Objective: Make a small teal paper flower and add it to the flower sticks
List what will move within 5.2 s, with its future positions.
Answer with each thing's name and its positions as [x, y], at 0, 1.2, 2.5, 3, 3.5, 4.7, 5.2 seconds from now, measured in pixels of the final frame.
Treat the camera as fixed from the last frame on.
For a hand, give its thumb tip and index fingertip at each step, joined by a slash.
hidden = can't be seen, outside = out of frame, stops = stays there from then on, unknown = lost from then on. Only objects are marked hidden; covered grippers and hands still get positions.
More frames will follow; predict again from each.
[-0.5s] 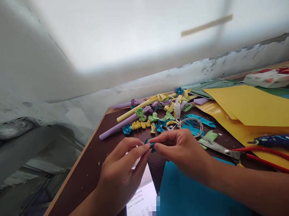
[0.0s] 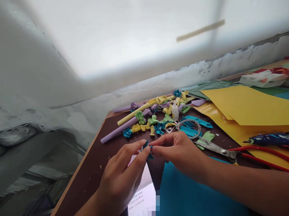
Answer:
small teal paper flower: [147, 148] [148, 150] [151, 148] [149, 150] [146, 154] [147, 147] [147, 147]
left hand: [143, 155]/[150, 149] [144, 154]/[149, 152] [147, 154]/[151, 153] [144, 157]/[149, 154] [139, 154]/[144, 153] [152, 153]/[155, 144] [150, 153]/[155, 149]
right hand: [150, 151]/[146, 149] [151, 153]/[147, 152] [156, 151]/[152, 158] [153, 152]/[152, 161] [148, 152]/[149, 159] [153, 145]/[150, 145] [154, 145]/[152, 149]

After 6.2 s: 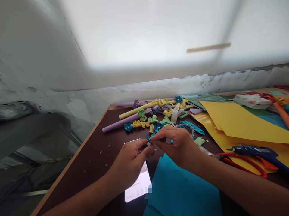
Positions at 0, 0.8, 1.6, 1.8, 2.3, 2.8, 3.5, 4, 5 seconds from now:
left hand: [156, 147]/[159, 152] [153, 144]/[152, 140] [147, 148]/[150, 146] [148, 146]/[152, 144] [150, 145]/[152, 144] [148, 143]/[152, 147] [148, 142]/[150, 145] [153, 145]/[146, 140] [148, 145]/[146, 141]

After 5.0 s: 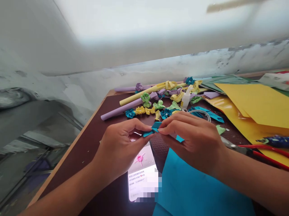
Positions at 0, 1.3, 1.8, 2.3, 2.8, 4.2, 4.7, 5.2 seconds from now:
small teal paper flower: [153, 130] [155, 133] [154, 134] [155, 128] [157, 133] [155, 145] [150, 138] [151, 130]
left hand: [156, 135]/[153, 131] [164, 136]/[156, 131] [162, 135]/[162, 126] [161, 129]/[152, 113] [168, 142]/[159, 132] [156, 140]/[164, 141] [158, 138]/[156, 136] [157, 135]/[157, 131]
right hand: [162, 131]/[164, 138] [164, 129]/[156, 127] [164, 131]/[157, 131] [166, 126]/[160, 124] [169, 141]/[166, 141] [160, 153]/[164, 135] [166, 141]/[167, 135] [163, 135]/[164, 136]

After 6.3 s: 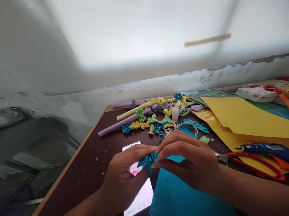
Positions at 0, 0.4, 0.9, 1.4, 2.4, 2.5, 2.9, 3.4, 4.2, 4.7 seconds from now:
small teal paper flower: [148, 161] [149, 168] [143, 157] [129, 137] [138, 143] [137, 144] [142, 148] [143, 154] [148, 159] [146, 160]
left hand: [154, 163]/[161, 151] [157, 170]/[165, 155] [148, 158]/[153, 146] [136, 140]/[137, 132] [140, 148]/[146, 139] [141, 149]/[147, 141] [142, 151]/[149, 143] [142, 157]/[149, 147] [149, 159]/[153, 154] [148, 161]/[154, 155]
right hand: [157, 165]/[160, 163] [157, 178]/[159, 171] [155, 176]/[156, 155] outside/[127, 173] [150, 167]/[143, 135] [150, 169]/[140, 138] [150, 148]/[148, 143] [155, 152]/[152, 152] [153, 160]/[156, 156] [153, 163]/[156, 160]

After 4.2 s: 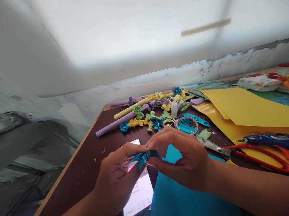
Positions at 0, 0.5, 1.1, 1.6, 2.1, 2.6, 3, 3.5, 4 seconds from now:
small teal paper flower: [144, 158] [142, 160] [143, 152] [141, 149] [142, 148] [141, 150] stops
left hand: [146, 158]/[150, 152] [145, 161]/[150, 154] [143, 155]/[148, 146] [142, 152]/[147, 142] [140, 151]/[146, 143] [146, 154]/[147, 146] [153, 157]/[146, 152] [152, 158]/[146, 155] [149, 155]/[146, 150]
right hand: [150, 159]/[151, 156] [149, 163]/[151, 160] [153, 147]/[157, 147] [151, 147]/[151, 146] [149, 151]/[146, 145] [147, 150]/[150, 149] [146, 154]/[155, 152] [149, 156]/[150, 154] [151, 149]/[144, 148]

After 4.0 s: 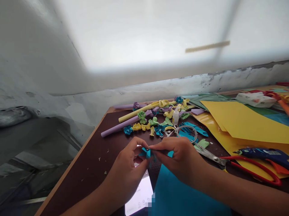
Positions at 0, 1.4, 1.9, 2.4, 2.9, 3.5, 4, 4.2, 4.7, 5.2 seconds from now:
small teal paper flower: [146, 153] [146, 150] [148, 149] [147, 149] [148, 145] [149, 147] [148, 149] [147, 149] [146, 155] [142, 146]
left hand: [151, 157]/[149, 152] [152, 153]/[149, 141] [148, 153]/[149, 151] [147, 152]/[153, 152] [150, 153]/[150, 147] [158, 151]/[155, 143] [158, 155]/[154, 145] [153, 153]/[151, 145] [152, 156]/[147, 150] [148, 148]/[143, 144]
right hand: [154, 152]/[147, 151] [155, 151]/[150, 148] [155, 146]/[158, 151] [157, 149]/[157, 154] [156, 146]/[153, 145] [156, 148]/[149, 142] [158, 150]/[151, 149] [159, 151]/[154, 152] [157, 155]/[151, 151] [155, 151]/[155, 143]

